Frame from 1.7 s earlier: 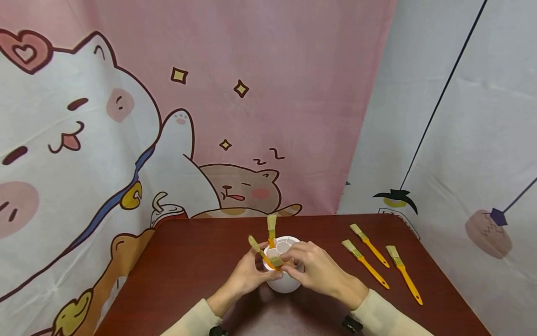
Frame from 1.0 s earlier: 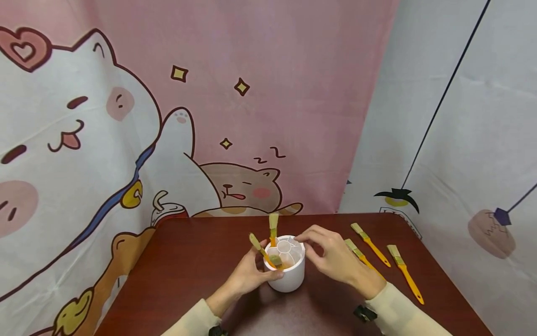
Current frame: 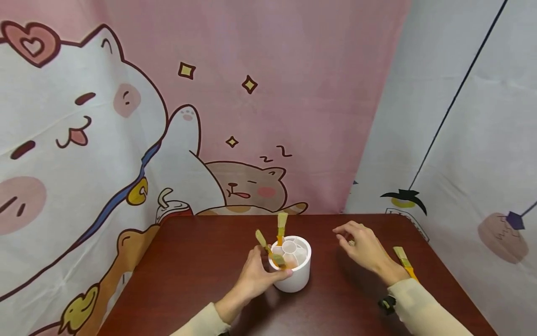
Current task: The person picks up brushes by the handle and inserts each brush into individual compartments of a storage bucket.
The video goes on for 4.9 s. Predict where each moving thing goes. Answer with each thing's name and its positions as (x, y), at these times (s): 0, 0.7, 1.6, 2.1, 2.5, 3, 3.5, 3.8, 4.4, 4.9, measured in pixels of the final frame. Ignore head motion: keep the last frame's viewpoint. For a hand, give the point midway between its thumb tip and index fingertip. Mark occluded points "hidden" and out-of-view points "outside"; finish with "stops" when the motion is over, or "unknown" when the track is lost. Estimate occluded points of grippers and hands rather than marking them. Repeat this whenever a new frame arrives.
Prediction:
orange-handled paintbrush: (377, 266) (377, 266) (370, 261) (372, 261) (371, 260) (358, 245) (335, 237) (321, 236) (312, 241) (301, 245)
right hand: (342, 236) (355, 239) (368, 250) (369, 254) (369, 254) (357, 243) (337, 235) (326, 233) (316, 234) (308, 240)

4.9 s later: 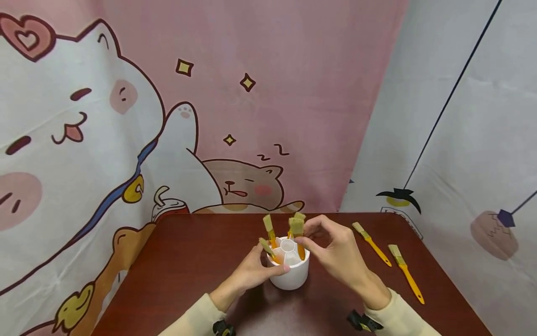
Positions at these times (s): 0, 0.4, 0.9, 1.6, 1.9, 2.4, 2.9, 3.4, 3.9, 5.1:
orange-handled paintbrush: (300, 242) (293, 239) (282, 248) (281, 252) (281, 255) (286, 257) (280, 261) (278, 253) stops
right hand: (306, 237) (303, 240) (297, 251) (295, 257) (295, 259) (296, 261) (305, 256) (320, 248) (336, 238) (363, 232)

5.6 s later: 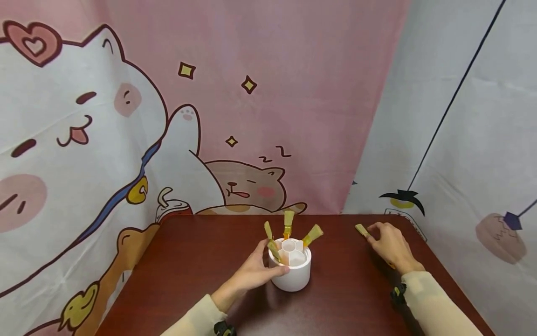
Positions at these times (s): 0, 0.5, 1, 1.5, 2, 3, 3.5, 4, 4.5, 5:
orange-handled paintbrush: (373, 243) (372, 242) (372, 242) (369, 241) (364, 237) (355, 234) (346, 229) (336, 227) (324, 229) (314, 236)
right hand: (375, 234) (375, 235) (374, 237) (372, 237) (367, 234) (357, 228) (348, 224) (340, 224) (328, 228) (319, 235)

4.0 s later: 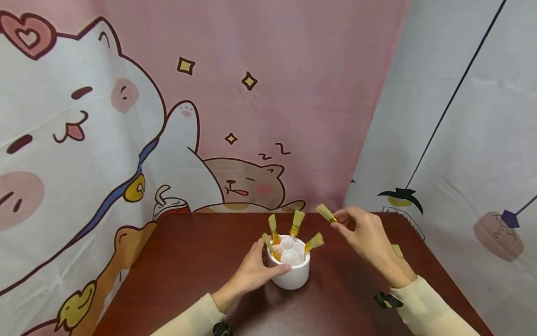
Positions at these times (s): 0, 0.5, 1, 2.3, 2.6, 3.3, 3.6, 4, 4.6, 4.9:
orange-handled paintbrush: (338, 226) (327, 227) (317, 235) (292, 249) (291, 250) (288, 259) (287, 260) (288, 261) (287, 260) (277, 251)
right hand: (340, 222) (329, 226) (320, 233) (300, 247) (299, 248) (296, 259) (295, 260) (295, 263) (298, 260) (308, 251)

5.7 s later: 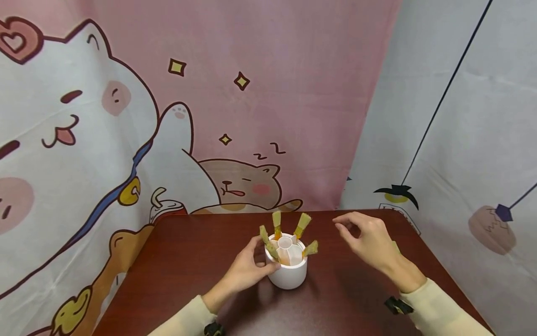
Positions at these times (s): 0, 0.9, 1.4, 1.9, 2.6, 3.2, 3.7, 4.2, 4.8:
orange-handled paintbrush: (405, 269) (405, 269) (403, 266) (398, 263) (391, 259) (373, 247) (362, 242) (352, 241) (344, 240)
right hand: (343, 225) (383, 237) (404, 255) unknown

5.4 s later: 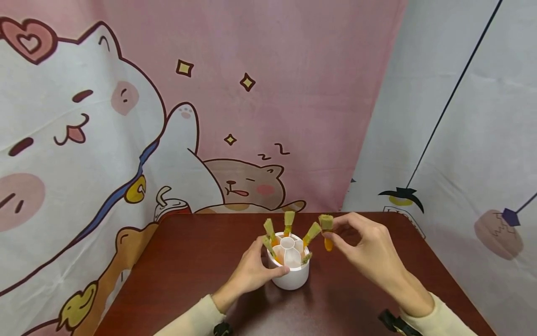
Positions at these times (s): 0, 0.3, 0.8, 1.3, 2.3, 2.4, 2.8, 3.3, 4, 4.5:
orange-handled paintbrush: (327, 234) (315, 237) (295, 251) (288, 261) (289, 263) (289, 263) stops
right hand: (333, 234) (323, 238) (301, 254) (295, 263) (298, 264) (299, 266) (299, 267) (299, 263) (298, 259) (300, 257)

